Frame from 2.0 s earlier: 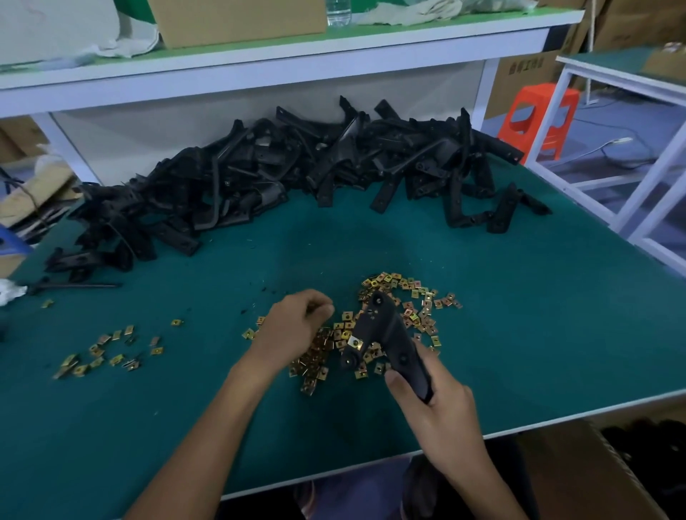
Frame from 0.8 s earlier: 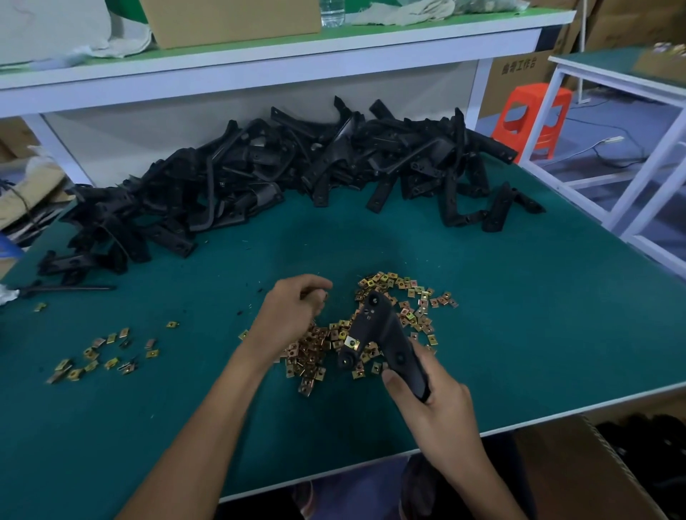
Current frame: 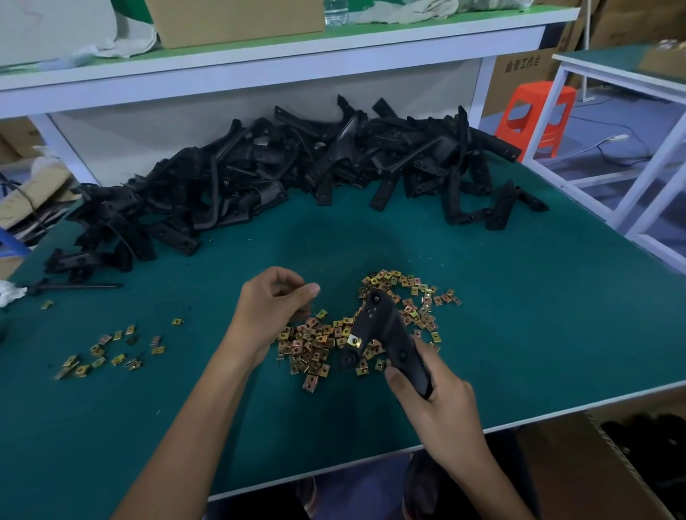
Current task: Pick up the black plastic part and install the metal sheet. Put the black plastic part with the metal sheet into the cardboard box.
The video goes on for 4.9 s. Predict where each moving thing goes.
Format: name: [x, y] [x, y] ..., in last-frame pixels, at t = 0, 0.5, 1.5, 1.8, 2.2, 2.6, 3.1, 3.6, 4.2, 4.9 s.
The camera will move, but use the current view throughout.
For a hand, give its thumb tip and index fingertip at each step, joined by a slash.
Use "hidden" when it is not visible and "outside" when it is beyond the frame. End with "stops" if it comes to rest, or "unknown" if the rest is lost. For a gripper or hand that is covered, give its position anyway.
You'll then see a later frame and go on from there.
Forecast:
black plastic bracket: [390, 336] [390, 336] [390, 338] [388, 338] [381, 337] [386, 340] [415, 336] [505, 392] hidden hidden
brass metal clip: [312, 296] [339, 299] [356, 299] [354, 299] [344, 305] [361, 309] [417, 293] [540, 329] hidden hidden
left hand: [315, 287]/[303, 289] [336, 304]/[342, 292] [351, 306]/[361, 292] [350, 306]/[352, 291] [342, 306]/[336, 300] [358, 312]/[359, 304] [394, 331]/[385, 311] [499, 346]/[496, 317] [505, 405]/[518, 386] unknown
right hand: [390, 372]/[395, 349] [391, 373]/[394, 348] [392, 374]/[393, 345] [389, 376]/[392, 336] [385, 375]/[389, 334] [385, 375]/[388, 331] [413, 352]/[411, 348] [471, 412]/[478, 398] [651, 468]/[649, 452] unknown

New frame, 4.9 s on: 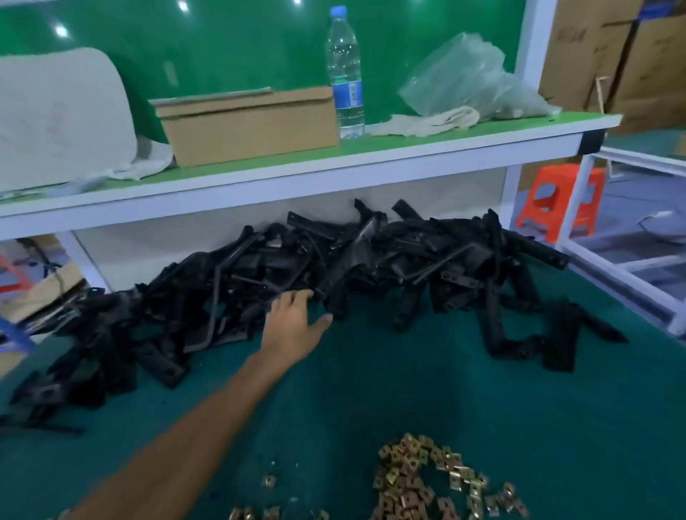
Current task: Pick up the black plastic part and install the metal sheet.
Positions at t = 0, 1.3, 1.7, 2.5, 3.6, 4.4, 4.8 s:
black plastic bracket: [341, 270] hidden [284, 305] outside outside outside outside
brass metal clip: hidden hidden hidden hidden [319, 514] outside outside

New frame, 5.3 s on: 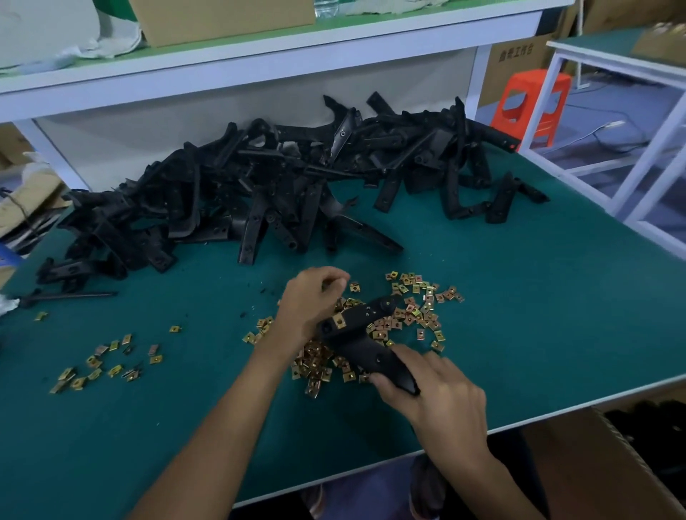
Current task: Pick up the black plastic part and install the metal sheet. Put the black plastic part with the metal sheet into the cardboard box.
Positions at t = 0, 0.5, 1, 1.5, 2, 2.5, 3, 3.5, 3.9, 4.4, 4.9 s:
black plastic bracket: [364, 345] [368, 343] [363, 349] [361, 352] [366, 355] [372, 342] [376, 339] [481, 386] outside hidden hidden
brass metal clip: [340, 321] [341, 318] [335, 324] [338, 324] [342, 324] [346, 325] [353, 316] [464, 340] outside hidden hidden
brass metal clip: hidden [345, 277] [340, 278] [354, 303] [356, 319] [377, 313] [385, 308] [505, 348] outside hidden hidden
left hand: [340, 279]/[347, 275] [348, 277]/[344, 276] [335, 281]/[340, 273] [350, 305]/[356, 299] [360, 328]/[361, 316] [347, 344]/[337, 321] [349, 334]/[348, 310] [440, 364]/[450, 317] [483, 403]/[503, 364] [342, 279]/[336, 269] [335, 249]/[330, 240]
right hand: [377, 374]/[392, 356] [378, 372]/[393, 354] [375, 376]/[390, 358] [372, 381]/[388, 359] [371, 383]/[387, 364] [401, 355]/[406, 362] [403, 357]/[407, 358] [488, 435]/[508, 395] outside [426, 354]/[430, 327] [410, 370]/[411, 353]

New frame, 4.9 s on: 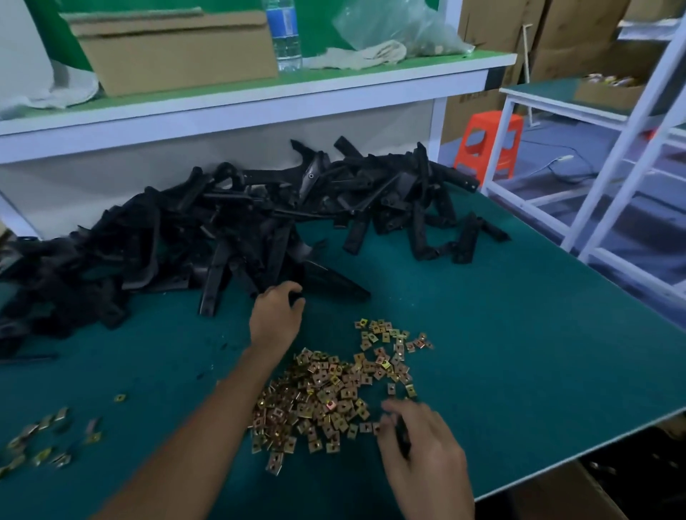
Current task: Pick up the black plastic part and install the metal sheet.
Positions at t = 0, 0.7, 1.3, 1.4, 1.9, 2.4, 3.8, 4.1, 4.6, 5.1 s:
black plastic bracket: [325, 283] [300, 338] [336, 425] [338, 423] [340, 423] [337, 426] [340, 428] [341, 421] stops
brass metal clip: hidden hidden hidden hidden [314, 329] [276, 390] [301, 417] [306, 403] stops
brass metal clip: hidden hidden hidden hidden hidden hidden hidden hidden [258, 346] [295, 356]
left hand: [302, 296]/[298, 286] [302, 268]/[255, 306] [344, 322]/[336, 344] [347, 325]/[349, 318] [312, 328]/[320, 326] [267, 391]/[278, 381] [313, 427]/[306, 402] [240, 360]/[246, 349] [253, 352]/[260, 343] [290, 364]/[300, 347]
right hand: [382, 431]/[381, 413] [357, 448]/[432, 363] [342, 458]/[370, 419] [345, 456]/[372, 419] [347, 450]/[377, 419] [345, 455]/[373, 421] [351, 454]/[377, 422] [350, 450]/[377, 419] stops

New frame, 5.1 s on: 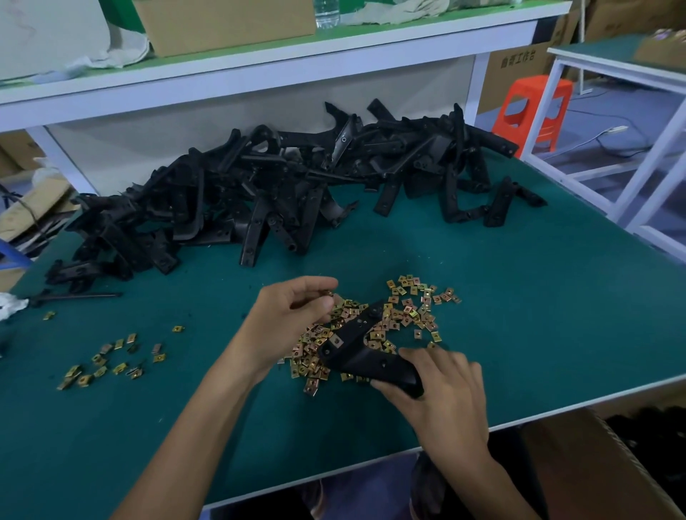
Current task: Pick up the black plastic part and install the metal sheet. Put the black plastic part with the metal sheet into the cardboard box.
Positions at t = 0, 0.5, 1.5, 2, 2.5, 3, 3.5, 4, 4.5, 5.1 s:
black plastic bracket: [367, 356] [365, 357] [362, 364] [398, 338] [561, 461] hidden hidden hidden hidden hidden
black plastic bracket: hidden hidden hidden hidden hidden hidden [301, 220] [309, 188] [371, 344] [372, 349]
brass metal clip: [336, 341] [333, 344] [332, 358] [367, 317] [530, 404] hidden hidden hidden hidden hidden
brass metal clip: [332, 294] [349, 307] [361, 327] [397, 304] [576, 412] hidden hidden hidden hidden hidden
left hand: [327, 301]/[336, 286] [340, 308]/[352, 301] [360, 331]/[377, 313] [368, 333]/[363, 313] [482, 415]/[506, 375] [406, 376]/[419, 353] [297, 259]/[283, 264] [288, 212]/[285, 216] [341, 311]/[347, 310] [270, 293]/[270, 304]
right hand: [375, 379]/[401, 360] [376, 385]/[400, 360] [376, 386]/[396, 362] [400, 366]/[424, 340] [568, 504]/[597, 475] outside [397, 374]/[400, 359] [402, 355]/[407, 342] [388, 375]/[402, 350] [387, 381]/[403, 358]

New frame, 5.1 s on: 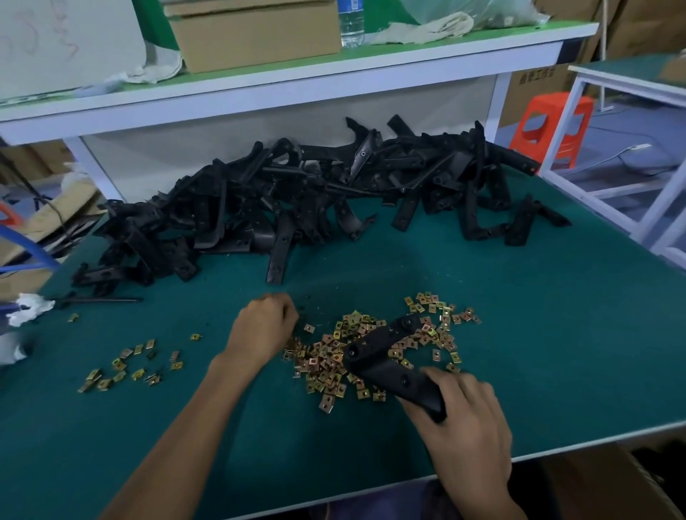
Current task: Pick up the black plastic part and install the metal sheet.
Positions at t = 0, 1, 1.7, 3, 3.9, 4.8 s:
black plastic bracket: [389, 368] [385, 378] stops
brass metal clip: hidden [348, 334] [348, 342] [354, 352] [352, 350] hidden
brass metal clip: hidden hidden hidden hidden [355, 316] [384, 326]
left hand: [288, 305]/[287, 316] [355, 334]/[344, 358] [352, 341]/[337, 362] [334, 322]/[328, 340] [352, 318]/[351, 317] [381, 324]/[381, 326]
right hand: [405, 402]/[421, 378] [402, 411]/[416, 382] [399, 414]/[414, 380] [397, 414]/[416, 393] stops

